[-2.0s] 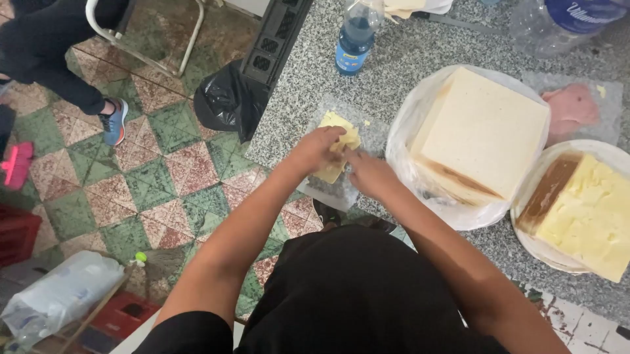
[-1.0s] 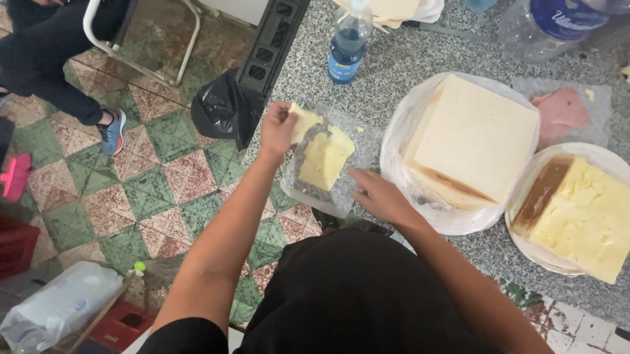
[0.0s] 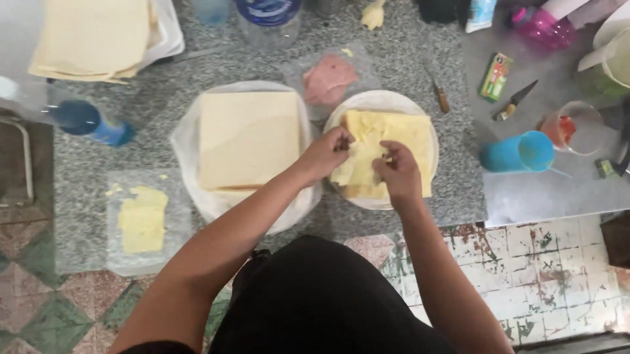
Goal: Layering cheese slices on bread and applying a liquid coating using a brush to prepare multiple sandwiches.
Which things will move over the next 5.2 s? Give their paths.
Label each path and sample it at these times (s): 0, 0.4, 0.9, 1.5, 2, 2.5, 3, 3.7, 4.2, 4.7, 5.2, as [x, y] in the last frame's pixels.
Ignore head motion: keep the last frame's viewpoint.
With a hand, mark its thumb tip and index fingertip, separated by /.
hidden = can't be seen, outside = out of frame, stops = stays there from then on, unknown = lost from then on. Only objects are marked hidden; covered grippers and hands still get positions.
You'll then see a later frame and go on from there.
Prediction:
torn yellow cheese slice: [360, 162] [382, 135] [387, 135] [389, 136] [386, 138] [386, 138] [386, 138] hidden hidden hidden hidden
yellow cheese slice: [143, 220] [143, 220] [143, 220] [143, 220] [143, 220] [143, 220] [143, 220] [143, 220] [137, 210] [126, 216] [131, 212]
left hand: [349, 153]/[352, 140] [370, 135]/[371, 119] [372, 141]/[377, 141] [372, 134]/[376, 127] [392, 150]/[392, 149] [351, 185]/[355, 173] [181, 250]/[179, 236] [167, 232]/[164, 229] [172, 230]/[166, 227] [130, 220]/[133, 217] [151, 235]/[143, 213]
right hand: [376, 161]/[383, 144] [401, 132]/[398, 120] [406, 144]/[396, 138] [428, 157]/[418, 145] [444, 190]/[440, 178] [432, 190]/[426, 176] [336, 206]/[325, 196] [189, 252]/[162, 246] [198, 250]/[179, 242] stops

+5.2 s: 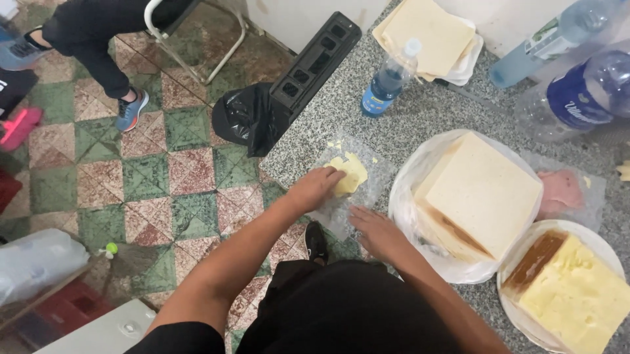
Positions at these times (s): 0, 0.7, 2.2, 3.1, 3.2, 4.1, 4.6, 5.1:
yellow cheese slice: [348, 172] [346, 165] [553, 312] [592, 316] [591, 315] [596, 323] hidden hidden
left hand: [331, 195]/[343, 176] [339, 170]/[346, 165] [536, 305]/[551, 301] [583, 304]/[604, 301] [580, 304]/[594, 301] [551, 328]/[562, 320] [360, 228]/[355, 232] [339, 165]/[338, 161]
right hand: [360, 239]/[347, 220] [361, 240]/[348, 220] [546, 317]/[551, 314] [616, 344]/[616, 337] [616, 345]/[616, 338] outside/[606, 350] [486, 305]/[481, 293] [414, 269]/[412, 254]

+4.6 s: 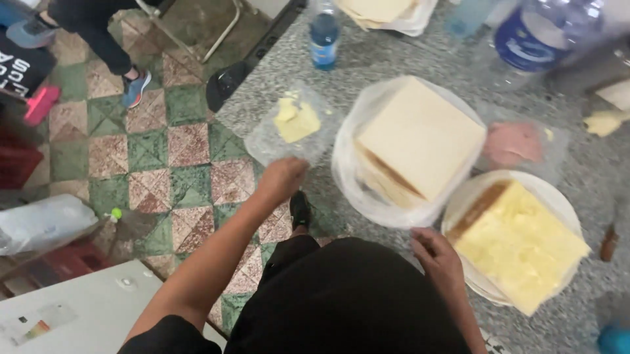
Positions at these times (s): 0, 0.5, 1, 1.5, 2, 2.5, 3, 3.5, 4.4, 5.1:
small cheese scrap: [286, 108] [295, 104] [279, 88] [445, 233] [510, 272] [512, 268] hidden hidden hidden hidden
yellow cheese slice: [299, 124] [299, 124] [299, 124] [299, 124] [299, 124] [299, 124] [299, 124] [299, 124] [298, 115] [438, 192]
clear plastic sheet: [292, 128] [292, 128] [292, 128] [292, 128] [292, 128] [292, 128] [292, 128] [292, 128] [291, 131] [437, 211]
left hand: [303, 172]/[298, 175] [294, 118]/[295, 115] [273, 85]/[277, 81] [442, 231]/[449, 222] [491, 262]/[497, 256] [487, 253]/[487, 253] [390, 217]/[398, 212] [291, 141]/[294, 135] [294, 136]/[294, 132] [436, 202]/[449, 186]
right hand: [413, 243]/[412, 234] [342, 205]/[344, 193] [363, 225]/[367, 212] [439, 243]/[447, 231] [511, 283]/[515, 272] [509, 289]/[519, 280] [432, 277]/[436, 264] [312, 191]/[324, 174] [294, 132]/[304, 137] [430, 209]/[437, 202]

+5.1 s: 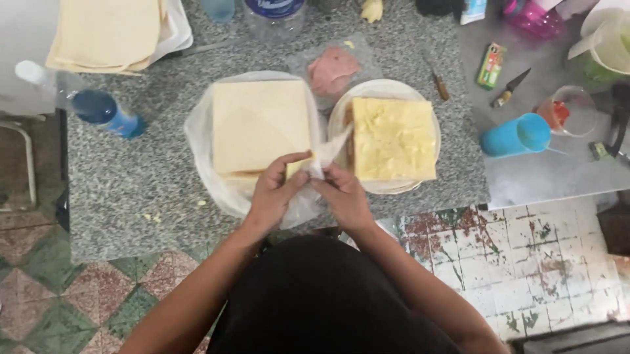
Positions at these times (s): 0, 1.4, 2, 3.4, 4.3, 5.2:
yellow cheese slice: [298, 167] [381, 131] [394, 129] hidden hidden hidden
clear plastic sheet: [312, 179] [475, 193] [475, 180] [180, 204] [149, 179] [149, 179]
left hand: [306, 173]/[305, 152] [381, 137]/[377, 124] [447, 131]/[450, 141] [175, 207]/[168, 201] [222, 192]/[213, 174] [361, 181]/[358, 167]
right hand: [308, 181]/[308, 171] [501, 204]/[507, 195] [506, 189]/[505, 159] [291, 200]/[283, 186] [445, 330]/[437, 313] [491, 255]/[485, 244]

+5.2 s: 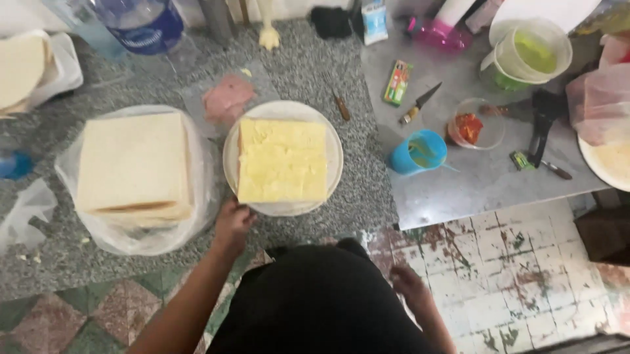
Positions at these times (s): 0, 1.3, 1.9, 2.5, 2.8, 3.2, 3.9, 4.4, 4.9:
blue plastic cup: [419, 152] [418, 152] [358, 187] [137, 251] [108, 277] [80, 269] [36, 221] [44, 204] [32, 205]
blue basting brush: [445, 166] [436, 157] [382, 187] [116, 247] [107, 259] [72, 250] outside outside [41, 177]
left hand: [249, 209]/[251, 194] [263, 260]/[252, 244] [223, 239]/[221, 223] [88, 253]/[137, 220] [49, 296]/[99, 259] [17, 283]/[73, 249] outside/[22, 194] outside/[25, 181] outside/[10, 185]
right hand: [392, 281]/[393, 268] [439, 164]/[440, 151] [394, 192]/[393, 178] [159, 244]/[157, 214] [185, 160]/[189, 146] [202, 133]/[201, 125] [74, 202]/[61, 164] outside/[15, 186] [96, 147]/[93, 152]

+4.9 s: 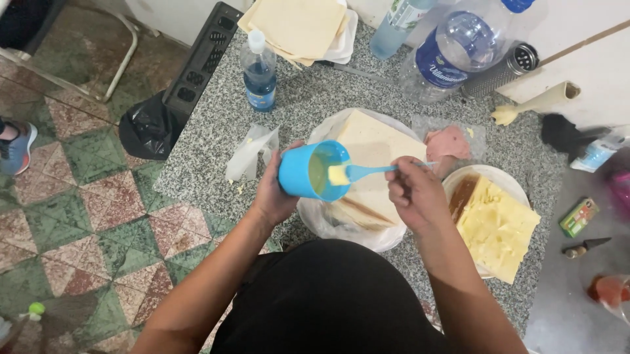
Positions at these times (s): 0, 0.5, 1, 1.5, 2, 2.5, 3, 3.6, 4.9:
blue plastic cup: [316, 171] [294, 181] [284, 183] [286, 183] [281, 187] [280, 184] [275, 191] [271, 208] [266, 209]
blue basting brush: [369, 171] [364, 153] [352, 162] [380, 111] [373, 122] [390, 118] [378, 125] [375, 139] [390, 178]
left hand: [275, 148]/[300, 140] [252, 164]/[275, 155] [243, 167]/[268, 156] [243, 166]/[268, 155] [237, 171]/[263, 159] [237, 169]/[263, 157] [240, 179]/[265, 177] [245, 186]/[254, 184] [332, 127]/[337, 125]
right hand: [401, 162]/[396, 164] [372, 169]/[370, 169] [357, 185]/[358, 180] [404, 102]/[398, 107] [399, 113]/[390, 124] [407, 113]/[394, 125] [381, 136]/[380, 134] [387, 160]/[383, 154] [394, 180]/[392, 179]

